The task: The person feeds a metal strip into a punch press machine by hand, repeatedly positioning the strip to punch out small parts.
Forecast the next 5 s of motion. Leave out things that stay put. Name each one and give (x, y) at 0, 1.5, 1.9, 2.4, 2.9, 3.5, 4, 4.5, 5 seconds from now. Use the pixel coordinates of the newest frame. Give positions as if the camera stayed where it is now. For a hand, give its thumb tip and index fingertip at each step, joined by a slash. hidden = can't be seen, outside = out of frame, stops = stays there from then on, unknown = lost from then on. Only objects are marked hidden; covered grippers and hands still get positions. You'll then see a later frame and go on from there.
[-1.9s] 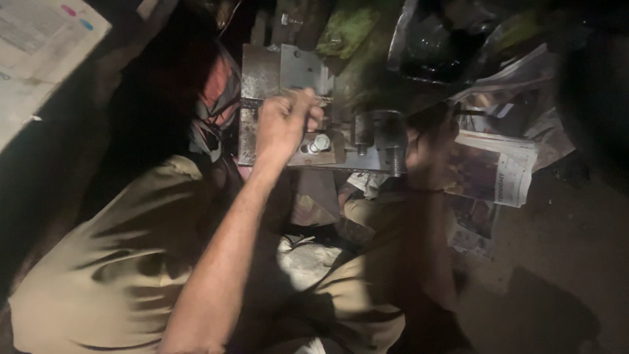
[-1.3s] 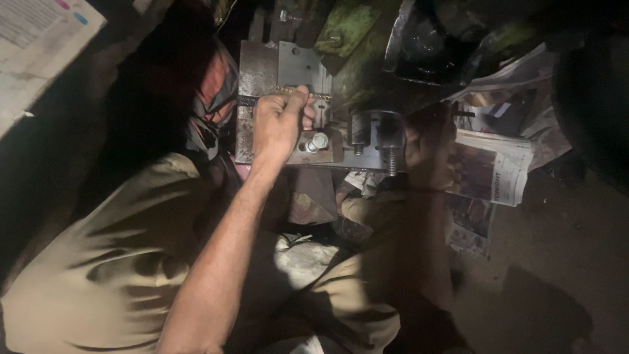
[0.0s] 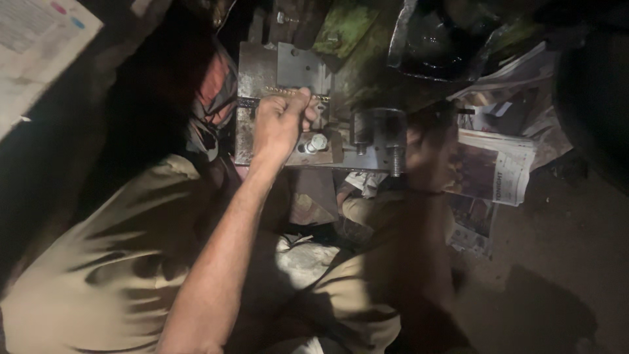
perforated brass strip: (298, 93) (293, 94) (290, 92) (289, 91) (288, 92) (284, 90) stops

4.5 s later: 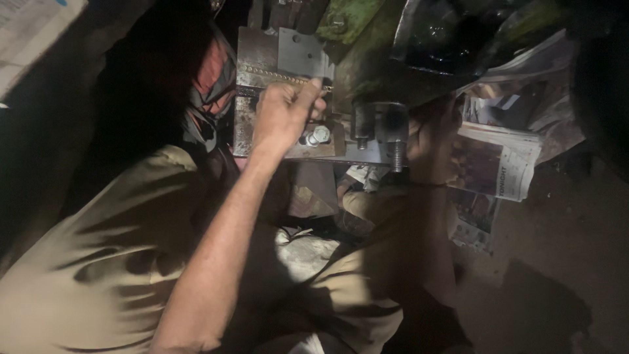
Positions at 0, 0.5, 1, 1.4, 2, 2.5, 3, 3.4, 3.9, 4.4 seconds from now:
perforated brass strip: (284, 78) (283, 78) (282, 78) (282, 78) (278, 77) (274, 74) (271, 73) (269, 73) (266, 75) (261, 73)
left hand: (317, 82)/(320, 102) (312, 77)/(318, 98) (307, 77)/(314, 99) (318, 79)/(317, 105) (311, 78)/(317, 98) (305, 75)/(313, 96) (314, 76)/(320, 91) stops
right hand: (453, 94)/(440, 82) (442, 98)/(433, 86) (418, 107)/(429, 92) (447, 92)/(433, 85) (421, 107)/(427, 95) (423, 106)/(423, 99) (443, 98)/(427, 92) (425, 102)/(430, 88) (407, 110)/(411, 95) (412, 117)/(432, 91)

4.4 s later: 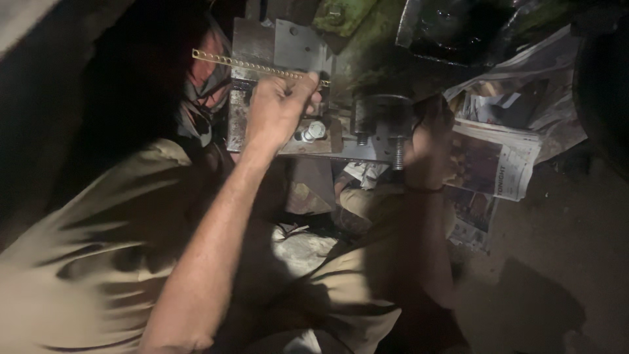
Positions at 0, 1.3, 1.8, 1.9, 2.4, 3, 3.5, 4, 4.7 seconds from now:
perforated brass strip: (261, 69) (256, 66) (252, 64) (252, 64) (251, 69) (248, 64) (247, 65) (244, 66) (241, 67)
right hand: (413, 115)/(433, 88) (416, 109)/(418, 106) (402, 113)/(422, 92) (400, 114)/(423, 90) (406, 110)/(423, 84) (410, 112)/(419, 87) (415, 95)/(413, 84) (419, 105)/(415, 103) (415, 103)/(411, 102)

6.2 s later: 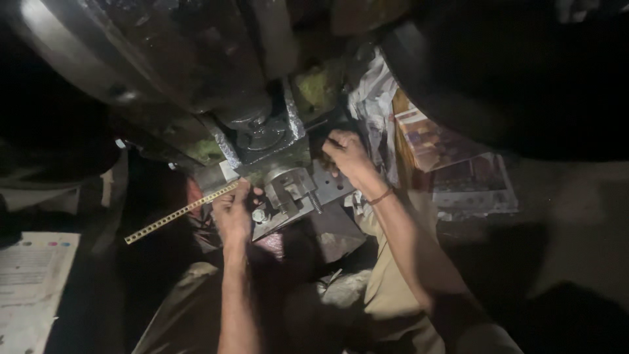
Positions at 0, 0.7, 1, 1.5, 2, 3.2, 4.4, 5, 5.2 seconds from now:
perforated brass strip: (189, 208) (182, 211) (181, 213) (186, 212) (188, 213) (183, 213) (176, 216) (183, 210) (181, 211)
right hand: (322, 145)/(325, 144) (322, 146)/(327, 134) (323, 145)/(325, 137) (324, 150)/(324, 154) (328, 154)/(328, 154) (331, 159)/(325, 164) (331, 168)/(323, 156) (408, 185)/(411, 180) (401, 189)/(403, 182)

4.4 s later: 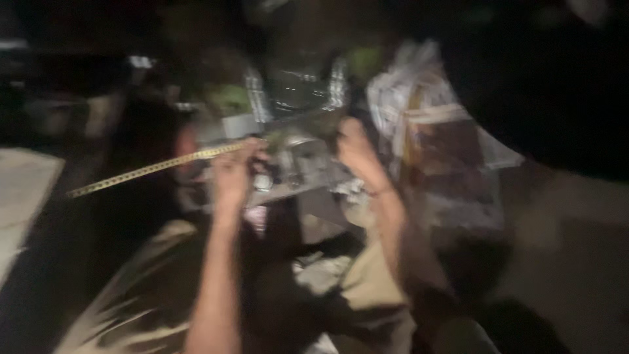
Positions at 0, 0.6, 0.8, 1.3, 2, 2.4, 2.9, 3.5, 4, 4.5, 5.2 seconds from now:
perforated brass strip: (172, 163) (180, 158) (178, 158) (164, 157) (165, 162) (161, 162) (166, 160) (166, 162) (162, 165) (164, 165) (195, 189)
left hand: (252, 144)/(262, 148) (243, 140)/(252, 145) (242, 138)/(252, 145) (245, 137)/(255, 144) (241, 142)/(254, 150) (234, 143)/(248, 149) (235, 142)/(249, 150) (232, 146)/(247, 156) (226, 147)/(240, 155) (224, 149)/(238, 155) (223, 185)/(230, 180)
right hand: (338, 143)/(333, 128) (409, 174)/(414, 170) (400, 176)/(403, 170) (392, 180)/(394, 173) (391, 179)/(391, 171) (393, 178)/(392, 170) (393, 175)/(391, 166) (395, 170)/(393, 160) (419, 209)/(421, 193) (421, 203)/(423, 179) (387, 203)/(389, 202)

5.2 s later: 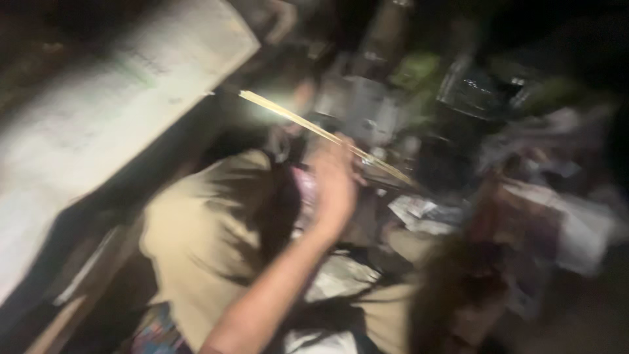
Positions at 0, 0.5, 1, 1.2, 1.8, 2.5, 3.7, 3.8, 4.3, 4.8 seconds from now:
perforated brass strip: (324, 135) (46, 123) hidden hidden hidden hidden hidden hidden hidden hidden
plain brass strip: hidden hidden (491, 267) (524, 291) (530, 230) (505, 208) (527, 174) (524, 177) (516, 184) (476, 184)
left hand: (350, 147)/(355, 146) (83, 143)/(145, 120) (373, 261)/(368, 253) (381, 257)/(375, 262) (365, 181)/(363, 192) (353, 180)/(349, 193) (395, 130)/(392, 140) (395, 129)/(392, 139) (397, 130)/(395, 138) (390, 127)/(389, 136)
right hand: (481, 255)/(485, 255) (425, 227)/(429, 223) (430, 260)/(429, 253) (490, 277)/(482, 270) (503, 199)/(491, 190) (497, 195)/(484, 188) (515, 167)/(499, 165) (510, 168)/(495, 166) (504, 177)/(490, 171) (502, 182)/(496, 168)

